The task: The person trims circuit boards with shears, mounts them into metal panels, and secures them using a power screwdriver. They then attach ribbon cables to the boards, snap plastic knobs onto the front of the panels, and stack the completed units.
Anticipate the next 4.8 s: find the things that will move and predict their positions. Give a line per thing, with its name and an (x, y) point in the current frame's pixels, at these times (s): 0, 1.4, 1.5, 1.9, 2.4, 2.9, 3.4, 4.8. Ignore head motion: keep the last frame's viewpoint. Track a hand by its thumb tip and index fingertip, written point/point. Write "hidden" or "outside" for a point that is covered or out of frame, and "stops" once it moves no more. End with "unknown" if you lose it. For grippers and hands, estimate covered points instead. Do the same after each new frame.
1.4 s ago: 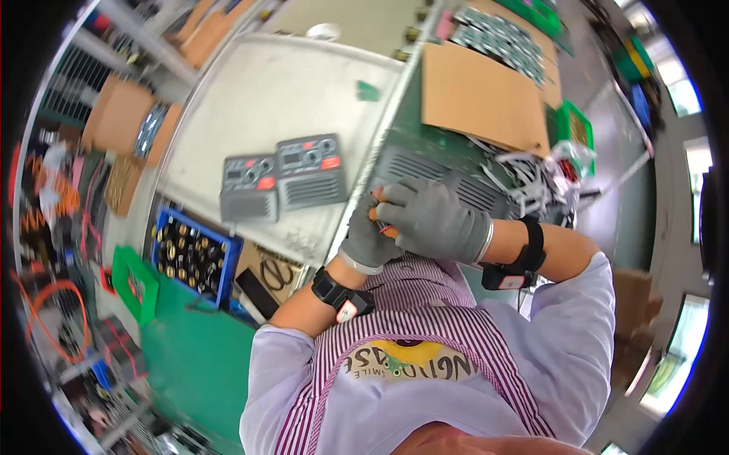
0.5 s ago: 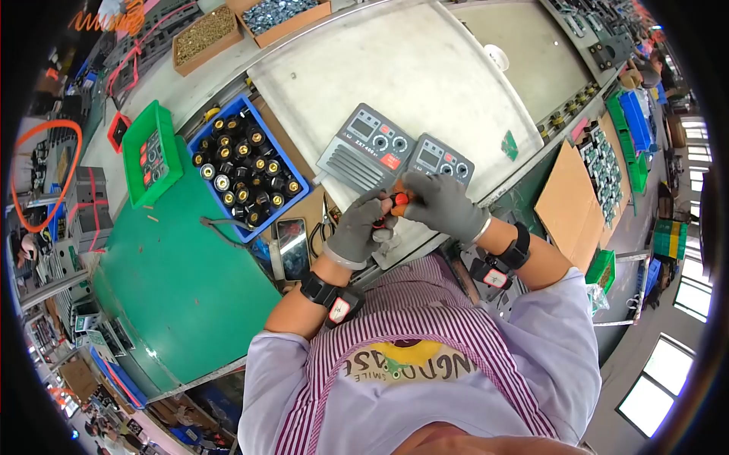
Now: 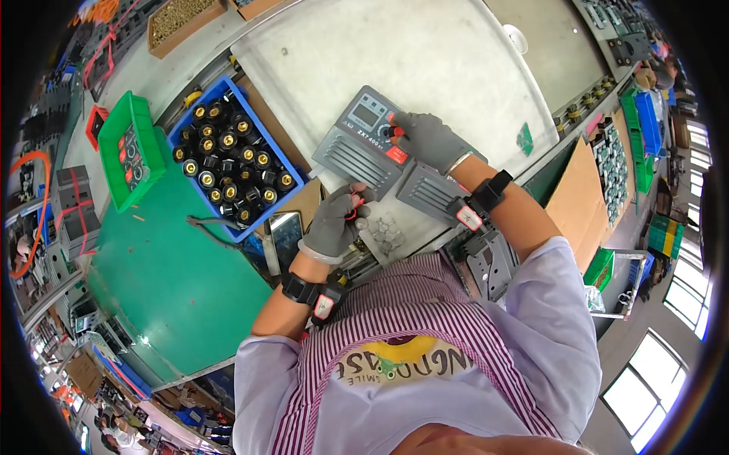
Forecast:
red and black plastic knob: hidden (374, 187) (380, 186) (414, 134) (404, 132) stops
red and black plastic knob: hidden hidden hidden hidden hidden hidden (390, 198) (460, 166)
left hand: (353, 193)/(361, 189) (355, 182)/(366, 178) (362, 184)/(374, 184) (361, 182)/(373, 185) (362, 188)/(375, 195) (356, 187)/(368, 197) (375, 183)/(389, 181) (410, 200)/(396, 192)
right hand: (398, 137)/(395, 126) (380, 193)/(376, 176) (387, 190)/(384, 174) (418, 142)/(414, 127) (412, 140)/(411, 132) (408, 139)/(403, 130) (399, 206)/(396, 186) (465, 175)/(462, 167)

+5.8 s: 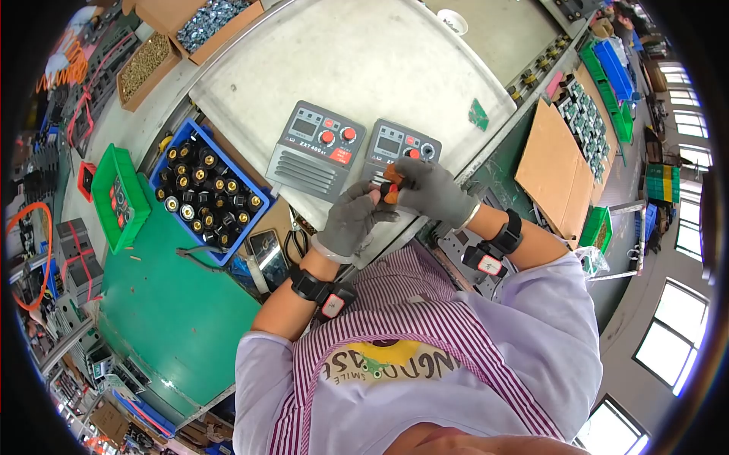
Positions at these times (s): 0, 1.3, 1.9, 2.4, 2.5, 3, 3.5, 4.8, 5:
grey control panel with circuit board: (316, 151) (316, 151) (316, 151) (316, 151) (316, 151) (316, 151) (316, 151) (307, 157) (283, 134)
grey control panel with circuit board: (400, 155) (398, 163) (400, 166) (400, 166) (400, 166) (400, 166) (400, 166) (394, 182) (393, 158)
red and black plastic knob: (327, 138) (327, 138) (327, 138) (327, 138) (327, 138) (327, 138) (327, 138) (316, 145) (301, 137)
red and black plastic knob: (349, 134) (349, 134) (349, 134) (349, 134) (349, 134) (349, 134) (349, 134) (338, 141) (310, 125)
red and black plastic knob: (387, 191) (457, 148) (431, 152) (429, 151) (428, 150) hidden hidden hidden hidden
left hand: (372, 194)/(382, 188) (430, 156)/(431, 148) (377, 184)/(366, 161) (378, 184)/(366, 157) (378, 184)/(366, 157) (378, 183)/(365, 155) (378, 184)/(365, 155) (273, 145)/(275, 146) (262, 145)/(254, 143)
right hand: (399, 193)/(392, 169) (458, 153)/(453, 141) (436, 153)/(429, 148) (434, 153)/(429, 149) (433, 153)/(428, 148) (431, 153)/(428, 150) (430, 153)/(426, 149) (373, 155)/(370, 154) (389, 127)/(379, 122)

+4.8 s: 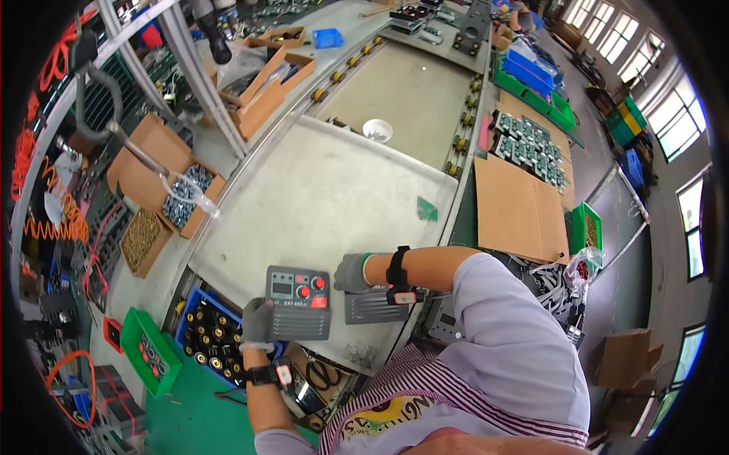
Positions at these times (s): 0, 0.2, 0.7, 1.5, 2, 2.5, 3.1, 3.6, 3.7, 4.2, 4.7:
grey control panel with circuit board: (298, 304) (272, 295) (287, 265) (323, 271) (319, 269) (302, 228) (281, 158) (277, 164) stops
grey control panel with circuit board: (374, 300) (361, 286) (341, 240) (345, 228) (346, 229) (332, 195) (305, 132) (296, 130) stops
red and black plastic knob: (303, 291) (287, 293) hidden hidden hidden hidden hidden hidden hidden hidden hidden
red and black plastic knob: (319, 283) (290, 281) hidden hidden hidden hidden hidden hidden hidden hidden hidden
left hand: (269, 302)/(271, 302) (259, 308)/(253, 307) (308, 291)/(302, 288) (358, 296)/(358, 289) (352, 298)/(351, 287) (322, 267)/(327, 249) (291, 192)/(297, 169) (293, 215)/(294, 191) (297, 243)/(296, 217) outside outside
right hand: (348, 287)/(347, 285) (348, 265)/(340, 262) (369, 256)/(361, 253) (364, 245)/(363, 245) (358, 257)/(361, 249) (342, 221)/(343, 217) (314, 154)/(319, 151) (311, 150)/(318, 151) (306, 153)/(314, 146) (244, 367)/(234, 340) outside

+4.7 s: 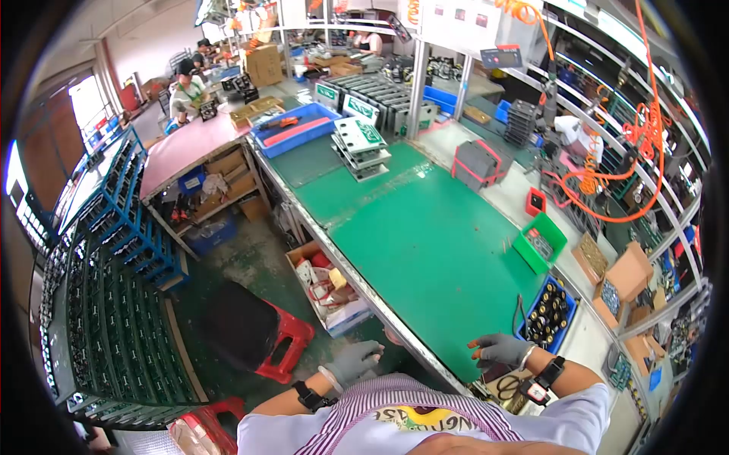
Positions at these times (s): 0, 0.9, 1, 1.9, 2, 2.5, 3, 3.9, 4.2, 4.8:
metal plate assembly with green board: (360, 136) (360, 138) (361, 137) (366, 131) (368, 133) (397, 128) (412, 257) (413, 258) (402, 254) (400, 263)
left hand: (380, 360)/(382, 349) (343, 156)/(339, 158) (350, 151)/(342, 147) (359, 125)/(361, 129) (361, 128)/(362, 133) (383, 123)/(380, 118) (398, 255)/(412, 246) (397, 253)/(408, 242) (377, 219)/(390, 213) (374, 244)/(380, 247)
right hand: (477, 353)/(471, 346) (460, 290)/(457, 293) (455, 283)/(453, 286) (458, 288)/(457, 293) (456, 292)/(456, 296) (460, 278)/(462, 278) (417, 272)/(430, 231) (420, 273)/(428, 246) (420, 272)/(427, 246) (415, 280)/(421, 251)

